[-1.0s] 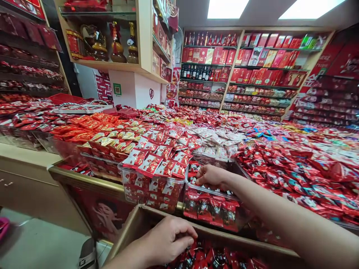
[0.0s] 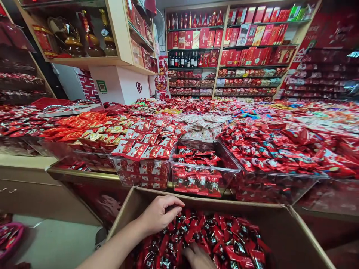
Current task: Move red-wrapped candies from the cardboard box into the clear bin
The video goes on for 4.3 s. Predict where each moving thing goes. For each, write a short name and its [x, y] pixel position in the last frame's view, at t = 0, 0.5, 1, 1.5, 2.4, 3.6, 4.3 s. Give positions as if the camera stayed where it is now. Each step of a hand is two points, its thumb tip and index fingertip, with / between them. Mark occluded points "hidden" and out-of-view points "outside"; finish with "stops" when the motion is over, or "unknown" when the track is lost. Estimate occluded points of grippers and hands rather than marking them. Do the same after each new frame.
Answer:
red and black wrapped candy: hidden [199, 219] [203, 216] [182, 157] [178, 158] hidden hidden
left hand: [181, 207]/[185, 206] [204, 239]/[205, 214] [201, 222]/[202, 205] [191, 222]/[194, 217] [194, 236]/[198, 235] [184, 260]/[184, 251] [202, 239]/[211, 227]
right hand: outside/[178, 251] [198, 230]/[196, 216] [205, 219]/[203, 214] [186, 168]/[187, 166] [176, 172]/[183, 174] unknown

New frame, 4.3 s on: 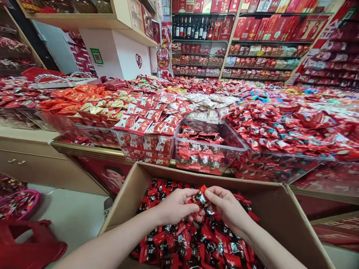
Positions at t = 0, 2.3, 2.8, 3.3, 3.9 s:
red and black wrapped candy: hidden hidden [195, 196] [200, 197] [213, 184]

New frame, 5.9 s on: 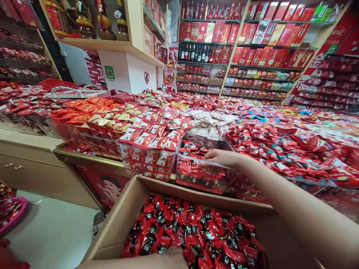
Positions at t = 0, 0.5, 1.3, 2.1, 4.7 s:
red and black wrapped candy: hidden hidden [207, 215] [228, 150] hidden
right hand: [200, 164]/[204, 170] [201, 150]/[205, 156] [213, 219]/[208, 219] [241, 158]/[236, 154] [212, 222]/[207, 217]

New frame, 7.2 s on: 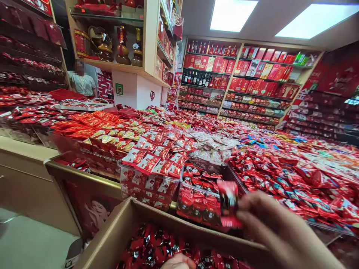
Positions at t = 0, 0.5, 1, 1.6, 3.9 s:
red and black wrapped candy: [228, 204] [187, 163] hidden hidden hidden
right hand: [231, 215]/[234, 216] [190, 167]/[192, 167] [195, 165]/[196, 168] [224, 225]/[223, 235] outside

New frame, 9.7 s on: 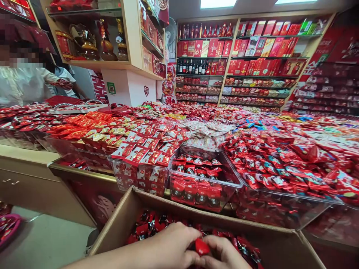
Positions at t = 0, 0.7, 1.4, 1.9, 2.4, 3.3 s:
red and black wrapped candy: [201, 247] [214, 238] [213, 235] [195, 152] [188, 152] hidden
red and black wrapped candy: hidden [200, 227] [198, 225] [201, 232] [206, 233] [199, 197]
left hand: [199, 259]/[202, 250] [213, 257]/[208, 209] [208, 254]/[205, 201] [203, 262]/[204, 205] [207, 267]/[210, 206] [200, 214]/[197, 186]

